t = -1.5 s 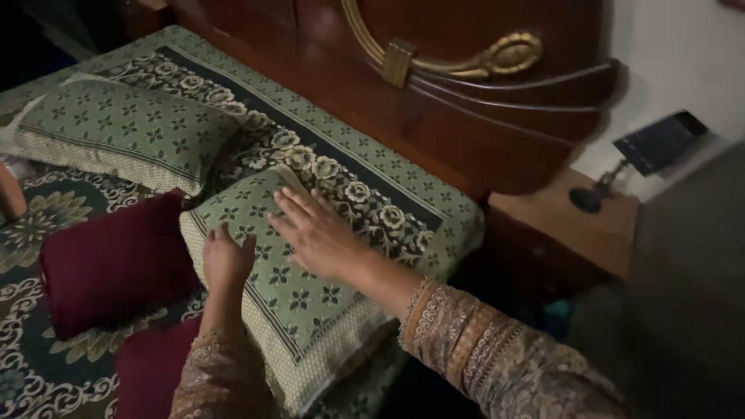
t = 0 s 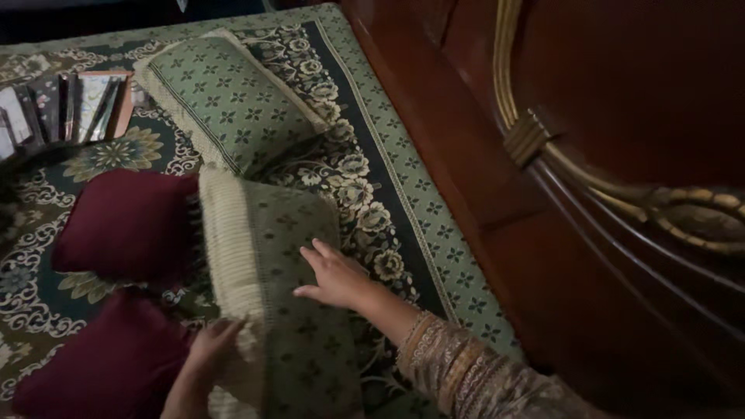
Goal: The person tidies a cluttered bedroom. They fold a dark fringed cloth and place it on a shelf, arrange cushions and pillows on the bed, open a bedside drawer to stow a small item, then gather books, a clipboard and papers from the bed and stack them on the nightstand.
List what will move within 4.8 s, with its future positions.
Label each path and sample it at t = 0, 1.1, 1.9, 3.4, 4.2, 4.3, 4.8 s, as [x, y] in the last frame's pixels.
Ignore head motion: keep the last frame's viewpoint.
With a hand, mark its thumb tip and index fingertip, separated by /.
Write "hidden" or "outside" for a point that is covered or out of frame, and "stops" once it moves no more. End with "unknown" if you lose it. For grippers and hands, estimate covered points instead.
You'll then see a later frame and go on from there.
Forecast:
green patterned pillow: [283, 300] [393, 294] [395, 299] [462, 260] [475, 235] stops
left hand: [244, 317]/[237, 324] [367, 315]/[349, 322] [368, 303]/[354, 304] [390, 215]/[384, 215] [194, 275]/[179, 266] [168, 309]/[151, 304] [169, 350]/[112, 338]
right hand: [295, 293]/[304, 246] [454, 271]/[459, 280] [466, 263]/[472, 281] [412, 202]/[421, 172] [180, 253]/[177, 244] [156, 273]/[155, 263] [157, 316]/[168, 302]

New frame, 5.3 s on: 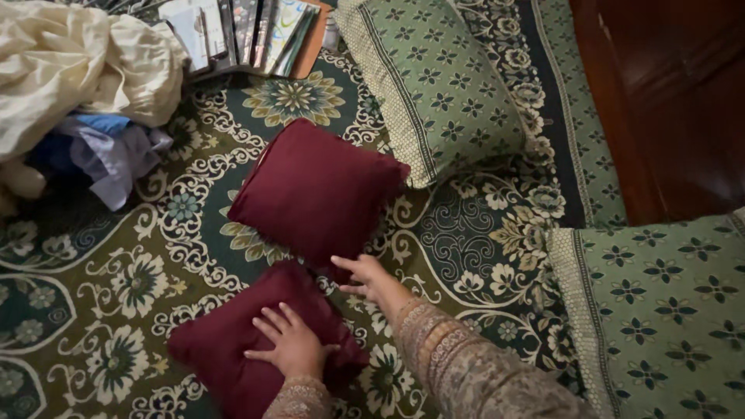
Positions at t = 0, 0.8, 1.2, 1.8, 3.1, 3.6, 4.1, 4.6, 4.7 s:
maroon cushion: [317, 193] [399, 207] [568, 296] [485, 244] [453, 239] [475, 236] [667, 127] [655, 170] [661, 170]
maroon cushion: [265, 343] [265, 343] [265, 343] [290, 313] [393, 291] [409, 257] stops
left hand: [336, 347]/[280, 303] [340, 331]/[283, 292] [329, 330]/[280, 300] [321, 320]/[299, 330] [474, 287]/[437, 243] [432, 274]/[425, 272] [459, 265]/[433, 238] stops
right hand: [336, 262]/[357, 259] [450, 226]/[450, 216] [613, 301]/[613, 277] [550, 295]/[579, 259] [506, 191]/[519, 185] [520, 187]/[523, 177] [728, 140]/[731, 154] [697, 195]/[707, 204] [699, 200]/[735, 212]

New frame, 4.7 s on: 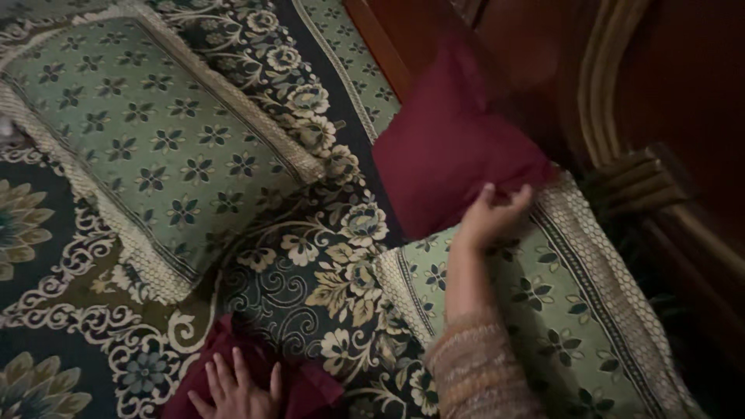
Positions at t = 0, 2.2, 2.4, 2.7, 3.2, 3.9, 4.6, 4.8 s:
green patterned pillow: [151, 142] [347, 5] [354, 8] [351, 14] [364, 37] stops
maroon cushion: [247, 384] [247, 384] [247, 384] [247, 384] [247, 384] [233, 405] [188, 378] [261, 327]
right hand: [490, 185]/[528, 185] outside outside [459, 22]/[467, 8] [307, 276]/[310, 266] outside/[294, 373] [282, 371]/[288, 287] [280, 344]/[305, 273]

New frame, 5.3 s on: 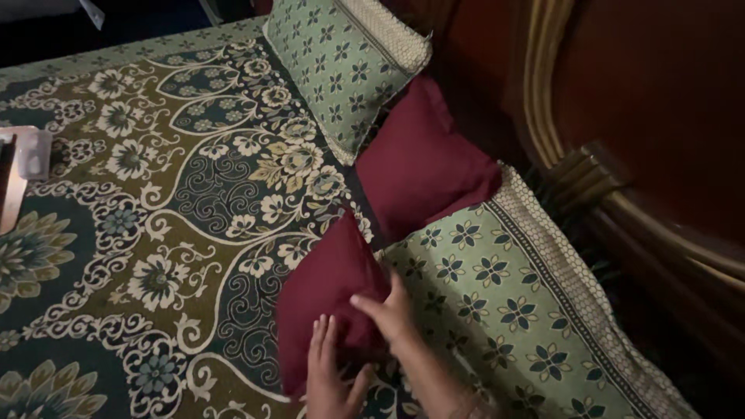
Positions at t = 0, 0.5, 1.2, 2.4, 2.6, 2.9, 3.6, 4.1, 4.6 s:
maroon cushion: [332, 303] [355, 197] stops
left hand: [368, 369]/[331, 320] [350, 352]/[317, 315] [270, 396]/[203, 364] unknown
right hand: [351, 298]/[384, 256] [382, 191]/[393, 160] [267, 323]/[259, 267] unknown

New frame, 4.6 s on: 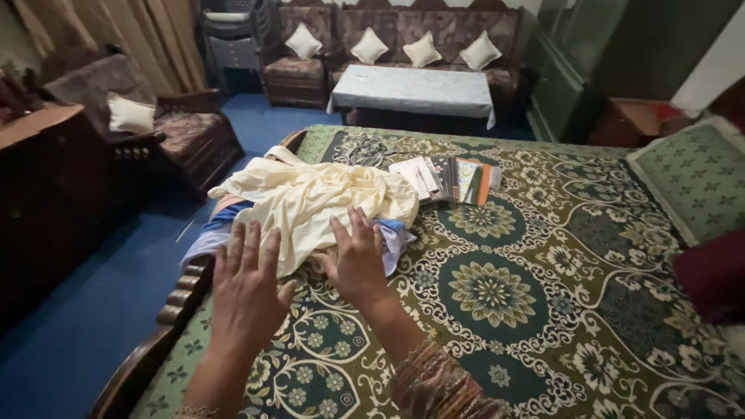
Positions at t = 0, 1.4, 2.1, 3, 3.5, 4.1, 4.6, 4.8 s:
left hand: [294, 285]/[272, 228] [99, 256]/[81, 202] [87, 217]/[71, 168] outside outside [69, 102]/[63, 65] [124, 79]/[123, 47] [133, 61]/[133, 31]
right hand: [319, 259]/[335, 218] [138, 245]/[154, 207] [106, 217]/[119, 181] outside/[4, 169] [12, 175]/[22, 146] [95, 109]/[104, 84] [145, 86]/[153, 64] [156, 70]/[163, 51]

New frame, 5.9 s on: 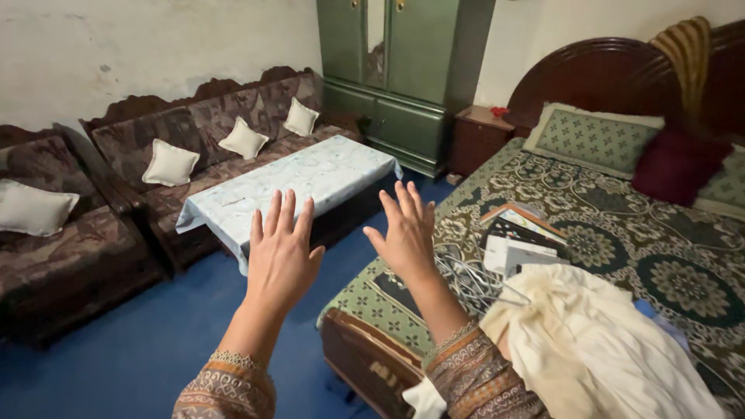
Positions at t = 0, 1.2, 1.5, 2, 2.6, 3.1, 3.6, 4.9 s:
white pen: hidden [233, 200] [233, 200] [233, 200] [233, 200] hidden hidden [232, 99]
left hand: [321, 253]/[307, 200] [231, 159]/[227, 127] [236, 130]/[233, 103] [225, 124]/[220, 102] [214, 128]/[209, 111] [219, 154]/[215, 141] [221, 178]/[215, 168] [234, 108]/[229, 101]
right hand: [366, 232]/[383, 193] [255, 152]/[266, 131] [253, 128]/[260, 111] [235, 123]/[237, 108] [219, 127]/[218, 127] [226, 156]/[225, 158] [232, 207]/[234, 209] [239, 106]/[239, 103]

